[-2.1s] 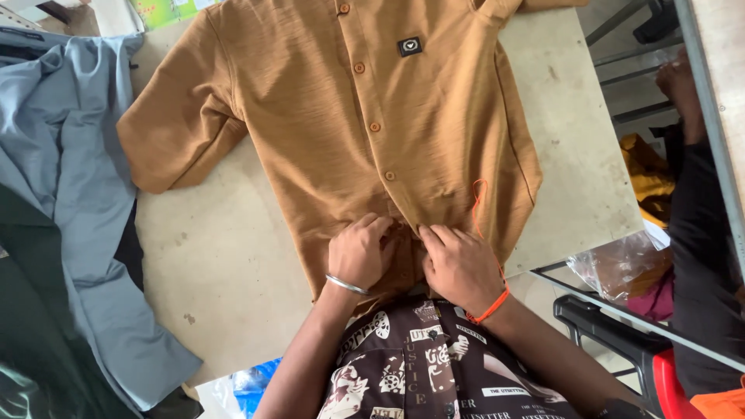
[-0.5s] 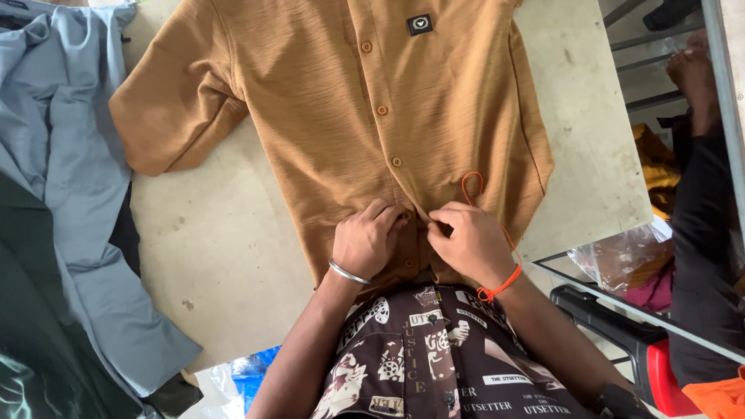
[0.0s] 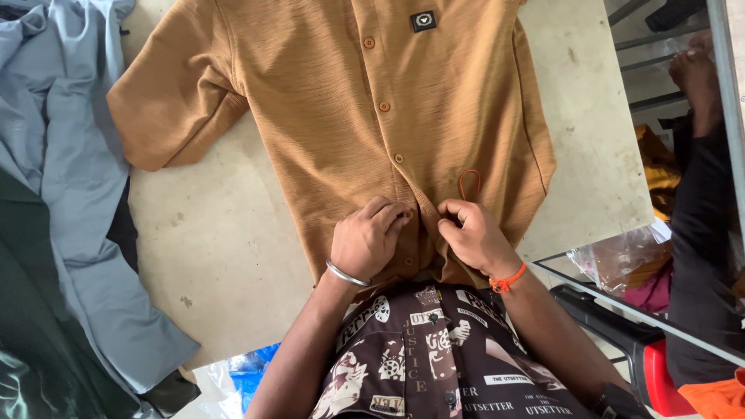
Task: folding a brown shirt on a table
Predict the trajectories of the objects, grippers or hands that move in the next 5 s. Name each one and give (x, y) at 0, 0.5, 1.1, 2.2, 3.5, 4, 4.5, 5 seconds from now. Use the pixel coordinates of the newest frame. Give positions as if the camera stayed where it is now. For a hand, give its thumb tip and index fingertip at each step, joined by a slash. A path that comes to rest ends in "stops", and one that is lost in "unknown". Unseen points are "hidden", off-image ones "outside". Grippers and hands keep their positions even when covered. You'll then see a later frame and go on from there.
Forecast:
brown button-up shirt: (382, 99) (381, 101) (380, 101) (381, 100) (383, 103) (390, 106) (398, 91) (392, 92)
left hand: (404, 220)/(405, 212) (405, 221)/(405, 211) (407, 217)/(403, 209) (407, 222)/(407, 207) (397, 215)/(397, 212) (390, 214)/(372, 171) (394, 186)/(377, 143) (410, 246)/(409, 232)
right hand: (439, 221)/(436, 217) (424, 212)/(425, 205) (424, 210)/(424, 208) (420, 220)/(415, 214) (448, 259)/(438, 225) (450, 288)/(455, 275) (473, 245)/(467, 218) (419, 260)/(440, 243)

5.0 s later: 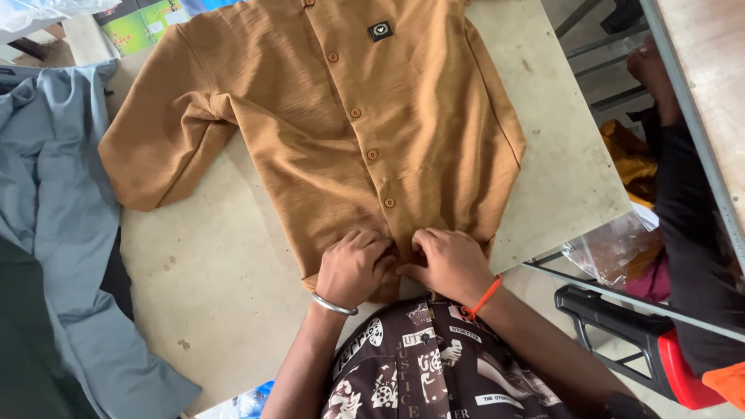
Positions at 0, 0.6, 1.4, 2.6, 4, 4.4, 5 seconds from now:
left hand: (391, 257)/(388, 244) (383, 255)/(381, 254) (398, 257)/(391, 250) (399, 263)/(408, 235) (404, 253)/(400, 246) (405, 258)/(404, 248) (398, 250)/(402, 239)
right hand: (402, 270)/(421, 250) (414, 251)/(419, 254) stops

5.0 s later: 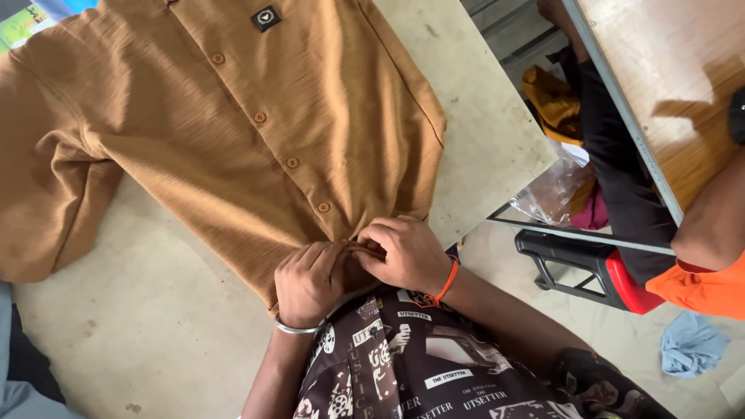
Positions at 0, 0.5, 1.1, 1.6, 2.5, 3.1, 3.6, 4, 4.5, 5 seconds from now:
brown button-up shirt: (261, 118) (260, 118) (263, 118) (264, 119) (271, 122) (270, 123) (267, 124) (274, 132) (320, 143) (334, 124)
left hand: (341, 254)/(341, 242) (340, 257)/(341, 245) (343, 256)/(348, 240) (347, 258)/(345, 247) (352, 262)/(348, 250) (356, 265)/(354, 251) (347, 263)/(348, 251) (88, 208)/(18, 179) (96, 242)/(77, 246) (96, 176)/(51, 163)
right hand: (357, 254)/(364, 245) (355, 257)/(358, 246) (360, 252)/(358, 238) (362, 254)/(365, 245) (365, 263)/(362, 248) (372, 264)/(371, 257) (371, 273)/(377, 264) (382, 277)/(391, 270) (481, 248)/(481, 242) (409, 278)/(401, 238)

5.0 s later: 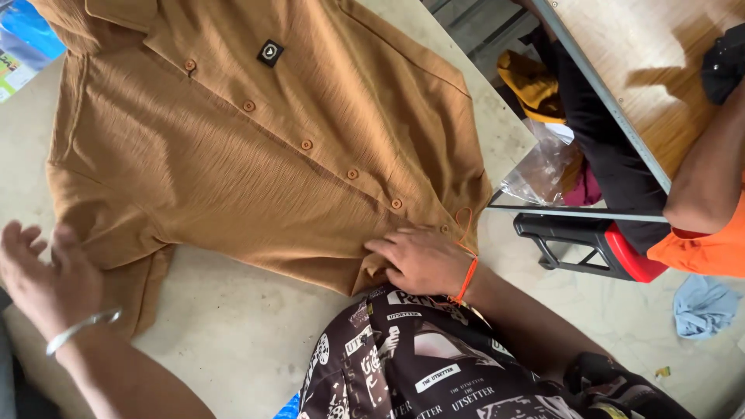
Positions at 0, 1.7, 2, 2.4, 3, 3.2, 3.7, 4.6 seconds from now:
brown button-up shirt: (285, 142) (441, 336) (225, 210) (249, 221) (257, 269) (268, 266) (252, 279) (237, 271)
right hand: (384, 280)/(372, 242) outside outside (344, 184)/(353, 124) (371, 218)/(380, 168) (338, 218)/(359, 192) (145, 183)/(141, 183) (340, 104)/(341, 69)

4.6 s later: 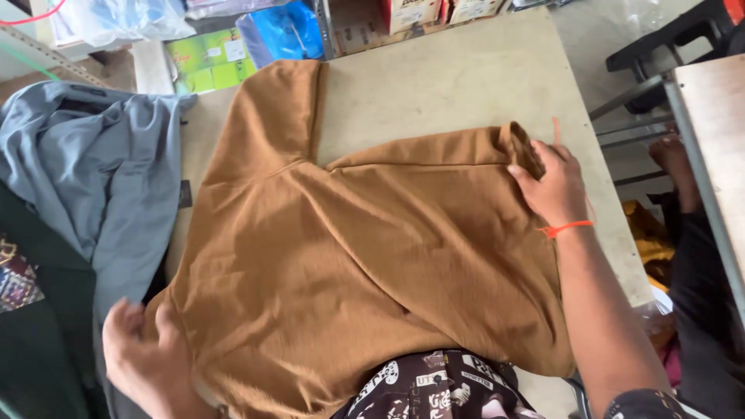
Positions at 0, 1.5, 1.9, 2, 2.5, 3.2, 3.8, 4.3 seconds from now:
brown button-up shirt: (367, 256) hidden (393, 230) (388, 198) (380, 180) (377, 199) (364, 204) (374, 204)

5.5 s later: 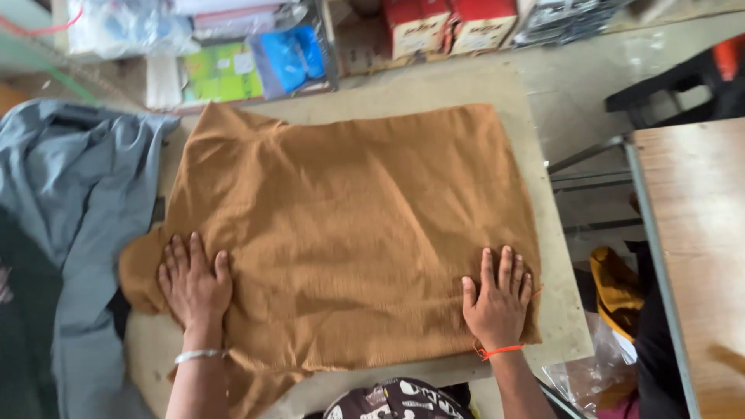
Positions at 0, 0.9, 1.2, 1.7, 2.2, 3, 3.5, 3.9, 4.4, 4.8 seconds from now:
brown button-up shirt: (349, 239) (376, 226) (376, 226) (376, 226) (376, 226) (376, 226) (376, 226) (376, 226) (363, 212) (363, 204)
left hand: (222, 253)/(192, 232) (202, 259)/(171, 236) (215, 263)/(185, 243) (243, 255)/(212, 237) (249, 243)/(218, 225) (251, 243)/(221, 226) (249, 240)/(218, 222) (203, 306)/(177, 294) (227, 284)/(183, 283) (244, 337)/(209, 306)
right hand: (467, 278)/(489, 250) (448, 291)/(470, 266) (455, 293)/(480, 265) unknown

